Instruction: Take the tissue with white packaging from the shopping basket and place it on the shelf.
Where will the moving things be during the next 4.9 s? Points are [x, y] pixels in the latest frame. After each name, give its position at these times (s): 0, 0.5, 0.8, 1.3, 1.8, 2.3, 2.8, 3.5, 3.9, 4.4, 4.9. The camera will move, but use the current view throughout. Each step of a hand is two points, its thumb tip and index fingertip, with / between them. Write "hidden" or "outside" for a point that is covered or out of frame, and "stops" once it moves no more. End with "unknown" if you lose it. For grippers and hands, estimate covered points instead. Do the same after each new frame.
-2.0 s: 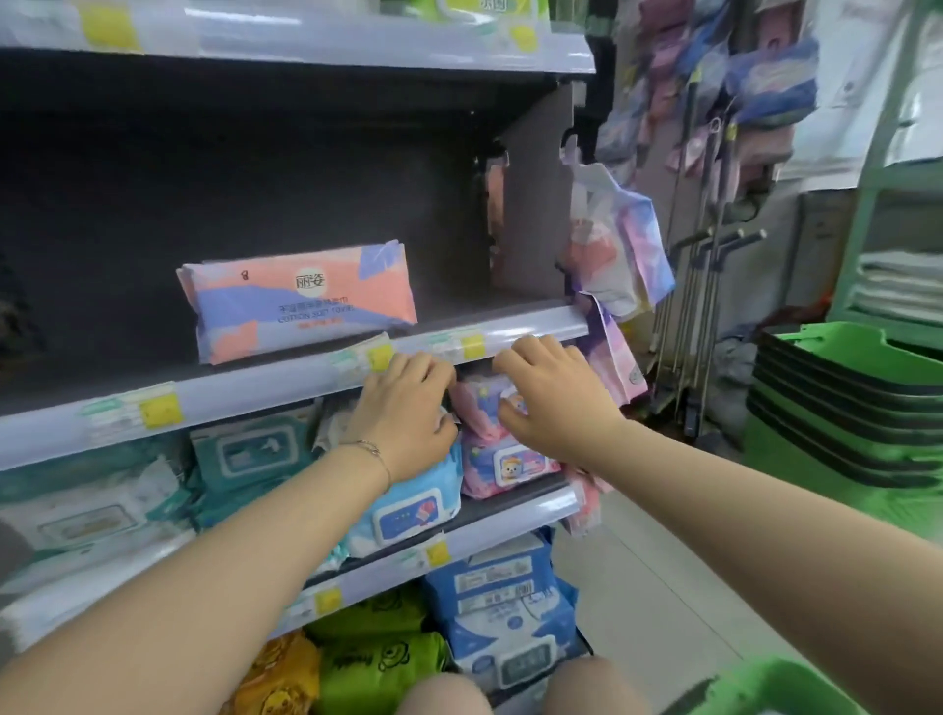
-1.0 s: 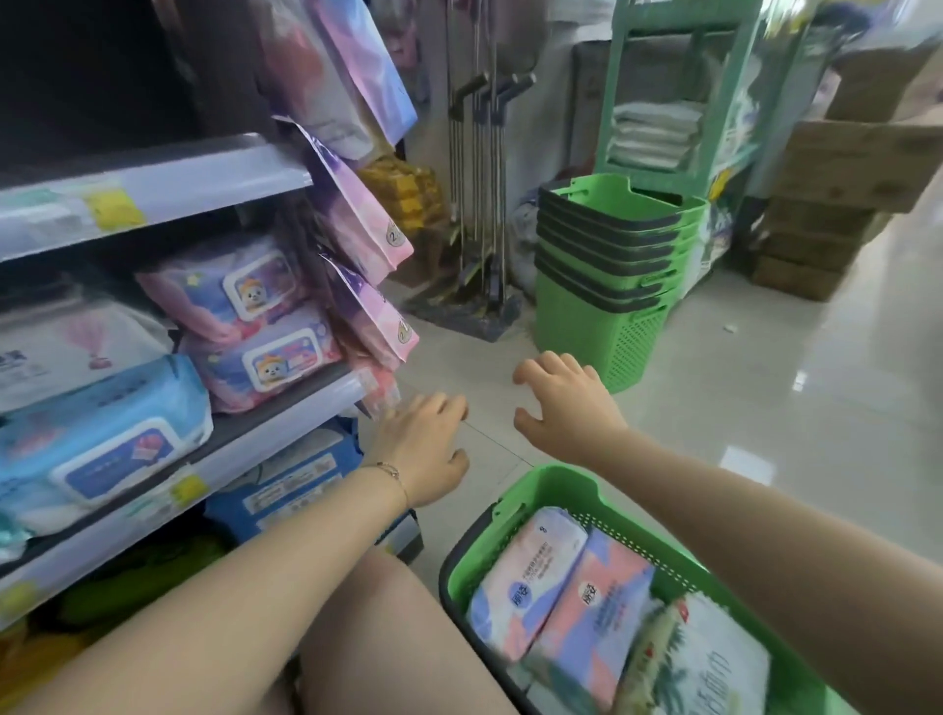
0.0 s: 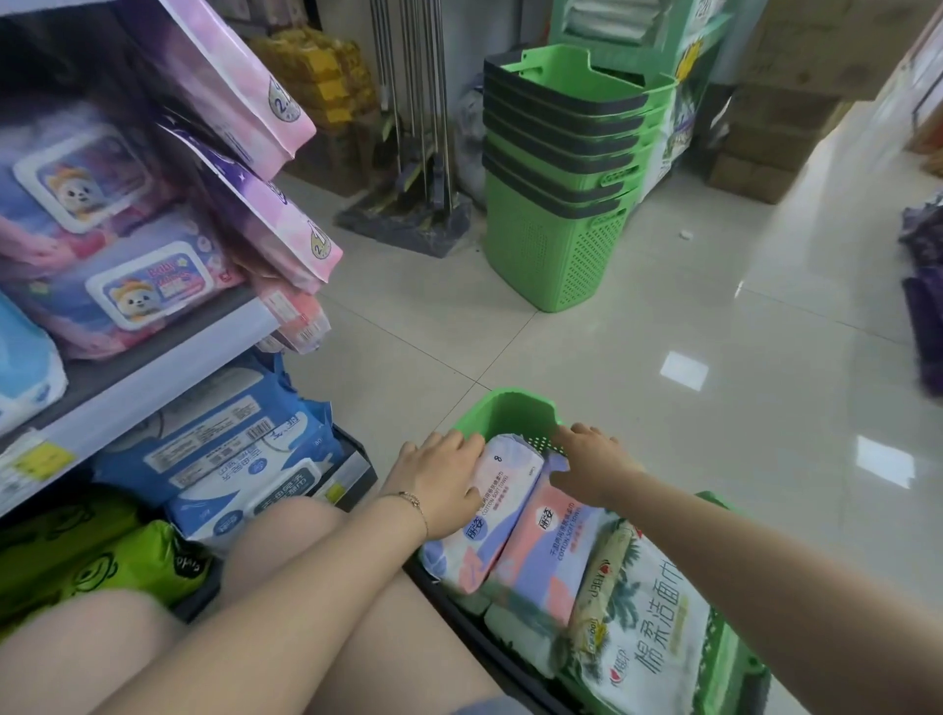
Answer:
white leaf-print tissue pack: [642, 622] [642, 622] [642, 622] [637, 651] [684, 628] [463, 416] outside outside outside outside outside
left hand: [477, 476]/[477, 451] [458, 488]/[459, 464] [461, 491]/[464, 468] [465, 486]/[466, 458] [453, 452]/[454, 418] [347, 422]/[346, 375] [56, 445]/outside outside unknown
right hand: [552, 470]/[554, 440] [562, 479]/[580, 476] [619, 517]/[632, 525] [611, 537]/[633, 541] [611, 495]/[623, 466] [432, 320]/[471, 213] outside unknown

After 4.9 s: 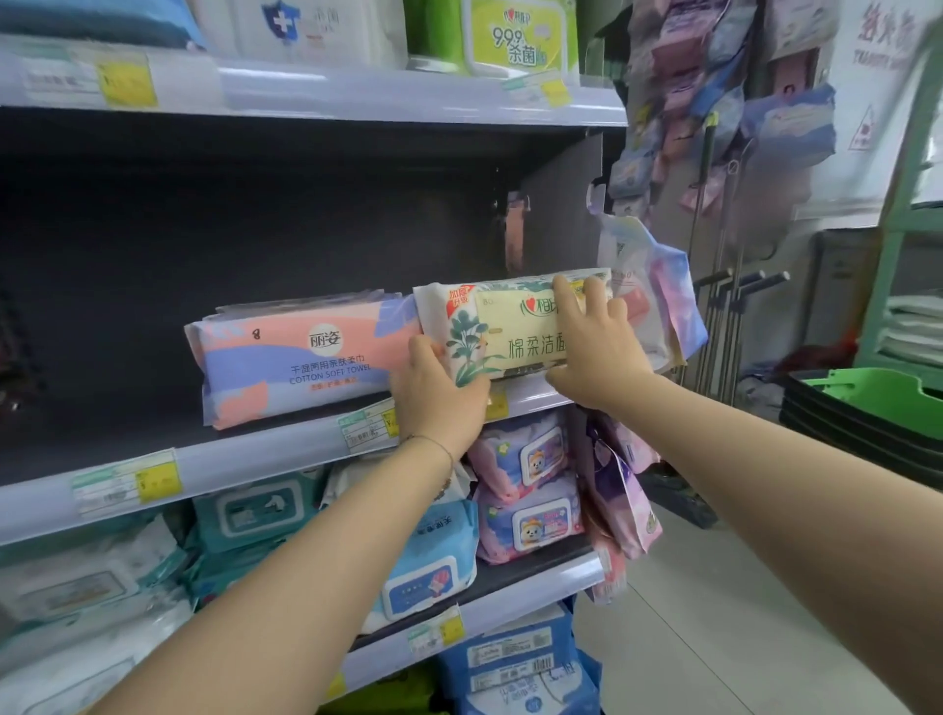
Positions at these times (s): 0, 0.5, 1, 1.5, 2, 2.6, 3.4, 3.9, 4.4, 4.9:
left hand: [476, 373]/[447, 353] [507, 389]/[478, 357] [605, 501]/[592, 467] [759, 700]/[746, 639] outside outside outside outside outside [715, 585]/[761, 708]
right hand: [554, 366]/[561, 277] [517, 398]/[527, 358] [621, 506]/[633, 488] [803, 680]/[803, 641] outside outside outside outside outside outside/[766, 591]

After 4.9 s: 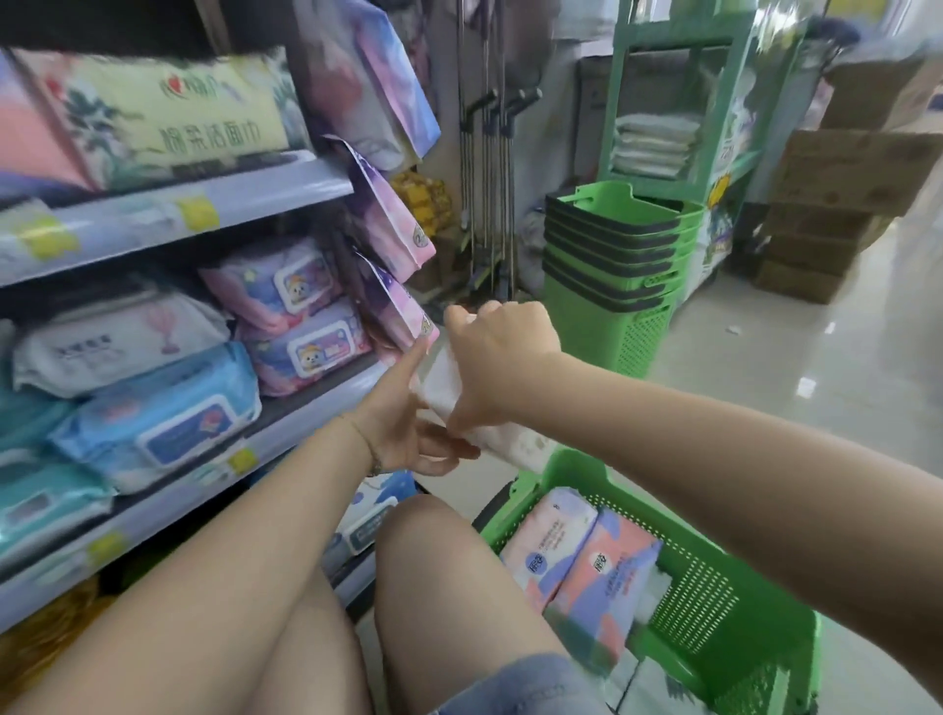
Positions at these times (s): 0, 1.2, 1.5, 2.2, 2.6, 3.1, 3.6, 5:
white leaf-print tissue pack: [479, 410] [315, 251] [275, 191] [169, 68] [180, 94] [183, 114] stops
left hand: [432, 330]/[470, 406] [322, 238]/[361, 257] [306, 198]/[338, 217] [86, 86]/[48, 62] [123, 130]/[92, 133] [204, 204]/[203, 198] [385, 329]/[382, 315] [579, 573]/[592, 551]
right hand: [445, 419]/[465, 321] [419, 361]/[414, 252] [387, 275]/[391, 100] [335, 136]/outside [265, 126]/[279, 22] [277, 173]/[272, 154] [418, 310]/[424, 305] [656, 644]/[660, 637]

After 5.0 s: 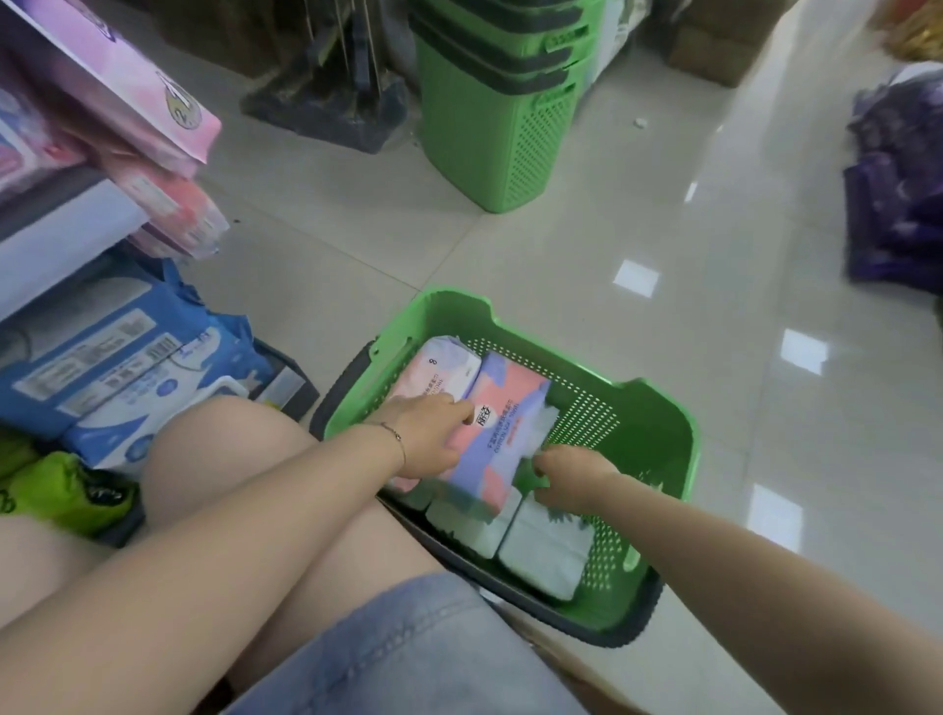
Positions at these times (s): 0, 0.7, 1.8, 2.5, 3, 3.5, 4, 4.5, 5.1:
white leaf-print tissue pack: [548, 545] [547, 537] [544, 376] [90, 158] outside outside hidden hidden hidden
left hand: [457, 440]/[473, 410] [441, 441]/[448, 415] [416, 386]/[418, 338] [37, 92]/[165, 212] outside outside outside unknown
right hand: [541, 484]/[545, 473] [540, 561]/[548, 460] [481, 355]/[517, 274] [144, 288]/[171, 73] [19, 249]/outside outside outside unknown

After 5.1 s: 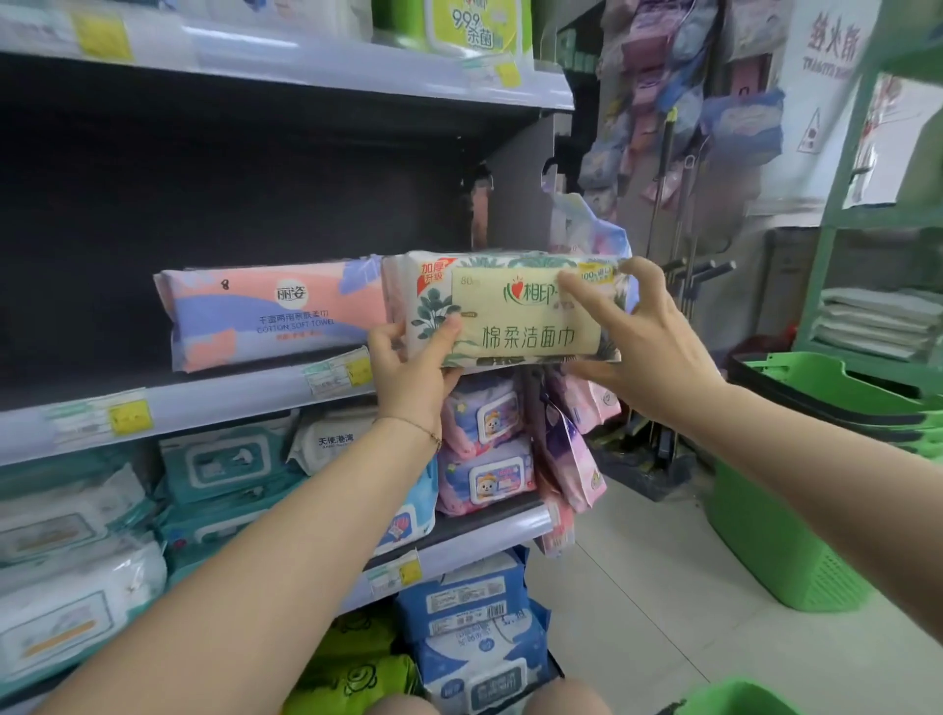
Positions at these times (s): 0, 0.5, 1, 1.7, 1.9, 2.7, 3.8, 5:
white leaf-print tissue pack: [513, 310] [479, 286] [468, 288] stops
left hand: [457, 318]/[419, 329] [437, 288]/[400, 298] [428, 307]/[430, 309] [498, 372]/[493, 359] [541, 425]/[534, 410] [715, 692]/[720, 651] outside outside
right hand: [568, 367]/[566, 274] [541, 320]/[538, 282] [511, 308]/[509, 288] [553, 369]/[548, 357] [582, 427]/[583, 420] outside/[770, 682] outside outside

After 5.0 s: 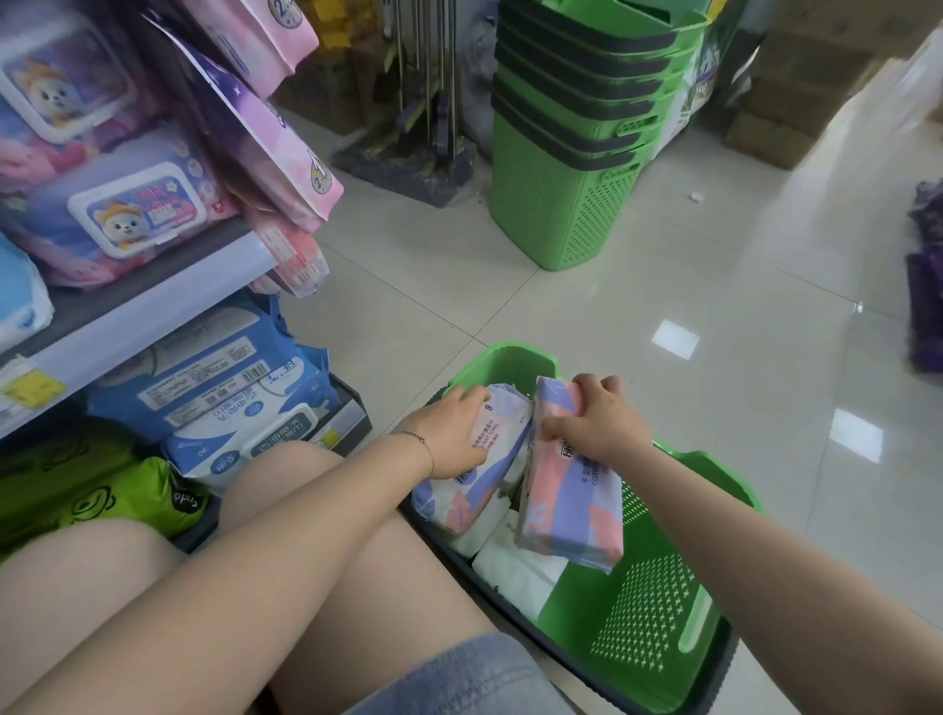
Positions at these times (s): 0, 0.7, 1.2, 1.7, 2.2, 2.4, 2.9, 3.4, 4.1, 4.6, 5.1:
pink and blue tissue pack: [572, 475] [475, 357] [206, 261] outside hidden hidden hidden hidden hidden hidden hidden
left hand: [481, 447]/[486, 399] [465, 380]/[413, 323] [250, 214]/[202, 203] outside unknown
right hand: [543, 428]/[572, 393] [435, 310]/[450, 214] [212, 144]/[179, 10] [55, 250]/outside unknown

